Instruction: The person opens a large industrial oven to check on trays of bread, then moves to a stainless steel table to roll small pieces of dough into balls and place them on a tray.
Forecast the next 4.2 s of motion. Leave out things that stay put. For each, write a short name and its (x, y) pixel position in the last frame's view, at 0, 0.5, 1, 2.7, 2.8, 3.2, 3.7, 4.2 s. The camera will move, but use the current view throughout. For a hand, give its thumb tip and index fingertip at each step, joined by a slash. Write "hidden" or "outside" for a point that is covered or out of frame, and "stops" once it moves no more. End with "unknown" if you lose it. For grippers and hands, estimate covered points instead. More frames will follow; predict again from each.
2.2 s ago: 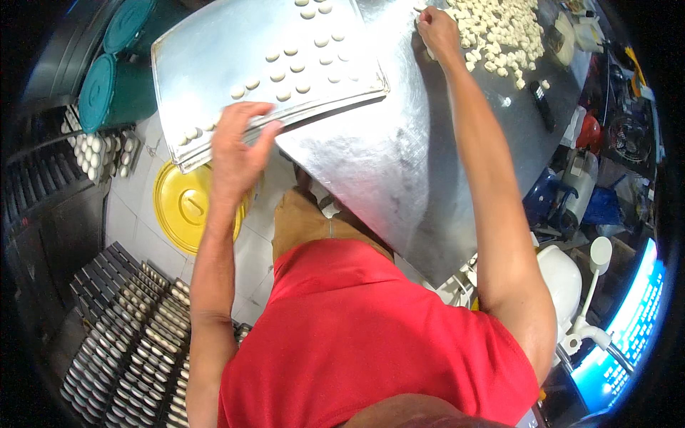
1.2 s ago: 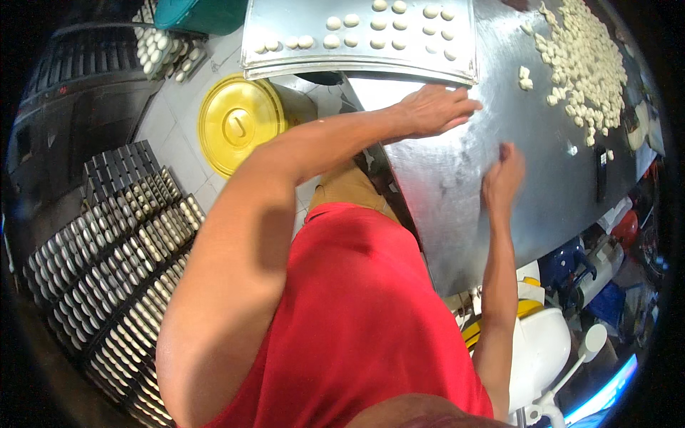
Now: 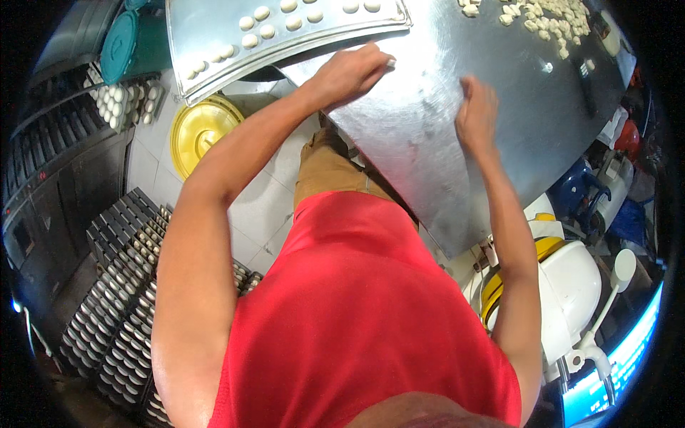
small dough ball: (391, 62) hidden hidden (247, 4) stops
small dough ball: hidden hidden (463, 108) outside stops
rough dough piece: hidden hidden hidden (459, 67) (460, 90) (471, 136) (474, 138) (477, 140)
small dough ball: hidden hidden hidden (471, 4) (471, 4) (443, 37) (400, 86) hidden
left hand: (387, 73)/(395, 65) (413, 63)/(418, 57) (400, 88)/(410, 78) (440, 22)/(450, 3) (457, 17)/(470, 4) (446, 45)/(446, 28) (407, 86)/(414, 72) (388, 80)/(390, 72)
right hand: (464, 97)/(458, 84) (455, 76)/(451, 66) (461, 104)/(460, 90) (459, 76)/(469, 74) (460, 93)/(470, 91) (467, 136)/(469, 129) (427, 97)/(435, 70) (416, 130)/(425, 121)

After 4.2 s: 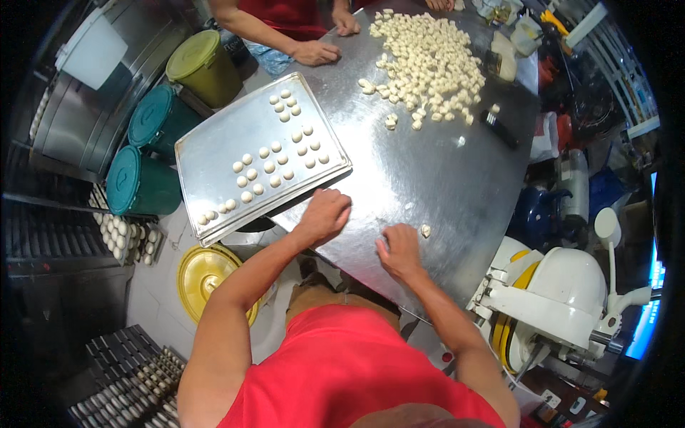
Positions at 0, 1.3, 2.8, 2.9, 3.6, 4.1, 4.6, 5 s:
left hand: (348, 212)/(347, 206) (361, 212)/(366, 202) (229, 191)/(226, 176) (228, 190)/(225, 175) (215, 202)/(208, 185) (353, 211)/(345, 199) (343, 208)/(342, 198) (355, 206)/(357, 191)
right hand: (379, 242)/(384, 233) (378, 221)/(372, 210) (234, 188)/(230, 180) (236, 188)/(234, 180) (367, 122)/(371, 105) (353, 199)/(358, 187) (362, 210)/(357, 198) (374, 207)/(365, 188)

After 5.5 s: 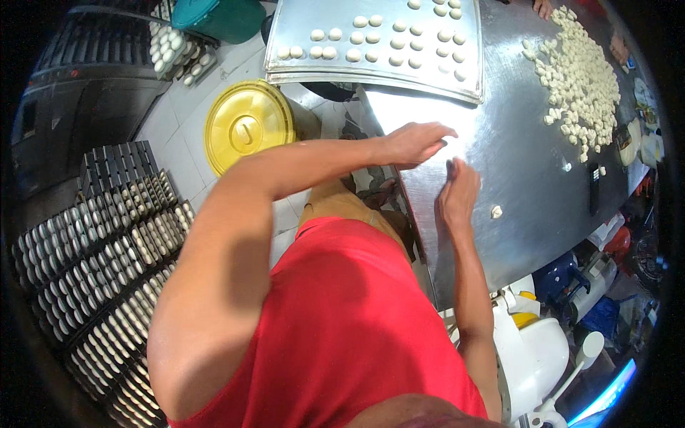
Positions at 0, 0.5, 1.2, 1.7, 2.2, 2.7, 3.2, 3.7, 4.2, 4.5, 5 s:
small dough ball: hidden hidden hidden (419, 141) (336, 23) (328, 21) (320, 18) stops
small dough ball: hidden hidden hidden (468, 164) (340, 18) stops
small dough ball: hidden hidden hidden hidden hidden hidden (555, 126) (478, 152) hidden hidden hidden
left hand: (447, 146)/(458, 134) (439, 138)/(452, 130) (440, 152)/(448, 151) (412, 142)/(428, 131) (336, 26)/(339, 9) (349, 43)/(352, 26) (410, 156)/(417, 147) (457, 152)/(457, 129) (446, 142)/(456, 132) (457, 136)/(470, 128) (449, 141)/(461, 130)
right hand: (465, 171)/(466, 154) (476, 170)/(479, 155) (466, 174)/(467, 156) (466, 169)/(471, 160) (350, 28)/(353, 17) (469, 46)/(482, 36) (548, 121)/(550, 125) (473, 145)/(480, 141) (462, 146)/(466, 135) (483, 144)/(490, 124) (463, 156)/(461, 144)

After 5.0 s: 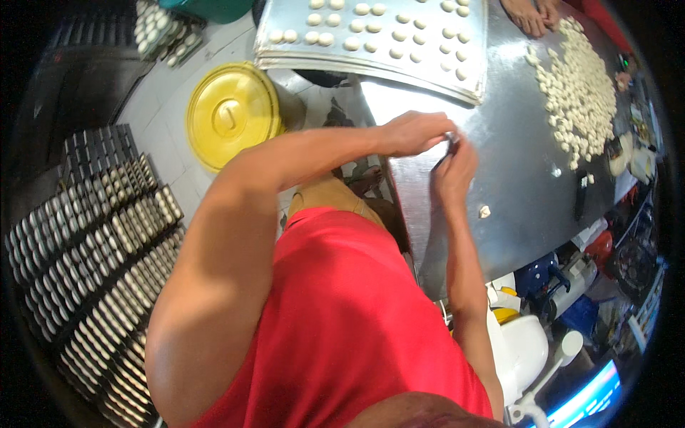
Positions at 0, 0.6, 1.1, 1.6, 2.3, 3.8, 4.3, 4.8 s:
small dough ball: hidden hidden hidden hidden (377, 98) (283, 17) stops
small dough ball: hidden hidden hidden hidden (439, 122) (301, 17) stops
small dough ball: hidden hidden hidden hidden hidden hidden (565, 112) (457, 191)
left hand: (442, 138)/(456, 129) (429, 132)/(440, 127) (444, 126)/(451, 122) (442, 142)/(447, 139) (380, 99)/(387, 79) (423, 142)/(430, 136) (423, 137)/(429, 129) (419, 136)/(419, 126)
right hand: (455, 154)/(454, 142) (473, 164)/(473, 153) (468, 146)/(467, 136) (453, 160)/(450, 151) (437, 127)/(444, 118) (550, 122)/(560, 119) (562, 113)/(561, 112) (459, 181)/(467, 171)

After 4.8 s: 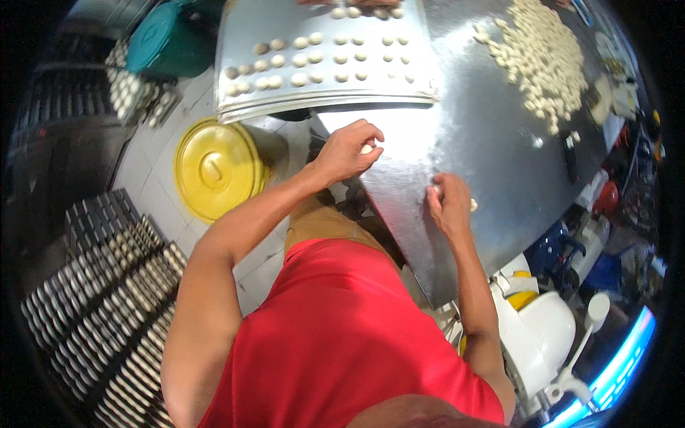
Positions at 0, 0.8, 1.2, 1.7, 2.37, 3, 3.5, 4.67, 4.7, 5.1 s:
small dough ball: (367, 149) hidden hidden (395, 139) (385, 139) (375, 139) (235, 58) (225, 58) stops
small dough ball: (437, 190) hidden hidden hidden hidden (418, 149) (246, 52) (239, 54) stops
small dough ball: hidden hidden hidden hidden hidden hidden hidden (495, 148) (507, 123) (425, 150)
small dough ball: hidden hidden hidden hidden hidden hidden hidden (498, 151) (510, 126) (437, 159)
left hand: (383, 149)/(381, 139) (387, 151)/(398, 137) (389, 148)/(400, 136) (393, 144)/(402, 135) (403, 159)/(407, 155) (373, 144)/(380, 126) (240, 60)/(240, 41) (377, 172)/(383, 159) (377, 175)/(382, 162) (425, 157)/(422, 139)
right hand: (436, 180)/(441, 168) (430, 183)/(425, 164) (430, 177)/(427, 161) (442, 163)/(440, 148) (427, 170)/(423, 158) (421, 151)/(423, 141) (252, 56)/(255, 48) (493, 147)/(503, 138) (500, 130)/(509, 123) (438, 157)/(439, 147)

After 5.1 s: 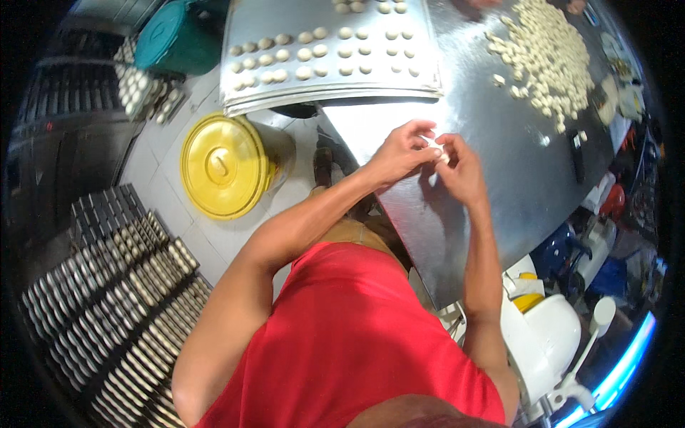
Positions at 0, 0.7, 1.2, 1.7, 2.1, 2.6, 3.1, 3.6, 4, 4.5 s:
small dough ball: (432, 146) hidden hidden hidden hidden hidden (243, 29) (258, 34) (240, 37) hidden
small dough ball: (444, 156) hidden hidden hidden hidden (464, 186) (368, 92) (269, 30) (253, 34) hidden
rough dough piece: (499, 80) (499, 80) (499, 80) (499, 80) (499, 80) (499, 80) (499, 80) (499, 80) (499, 80) (484, 77)
left hand: (432, 152)/(430, 134) (422, 141)/(431, 130) (431, 127)/(438, 113) (435, 139)/(444, 126) (435, 142)/(444, 134) (410, 152)/(420, 144) (249, 34)/(247, 20) (256, 40)/(257, 28) (238, 44)/(241, 25) (325, 115)/(326, 100)
right hand: (446, 154)/(447, 144) (463, 180)/(464, 164) (466, 158)/(465, 144) (454, 154)/(452, 145) (454, 159)/(452, 150) (460, 180)/(461, 171) (273, 25)/(280, 23) (260, 40)/(259, 30) (372, 28)/(381, 15) (471, 77)/(490, 65)

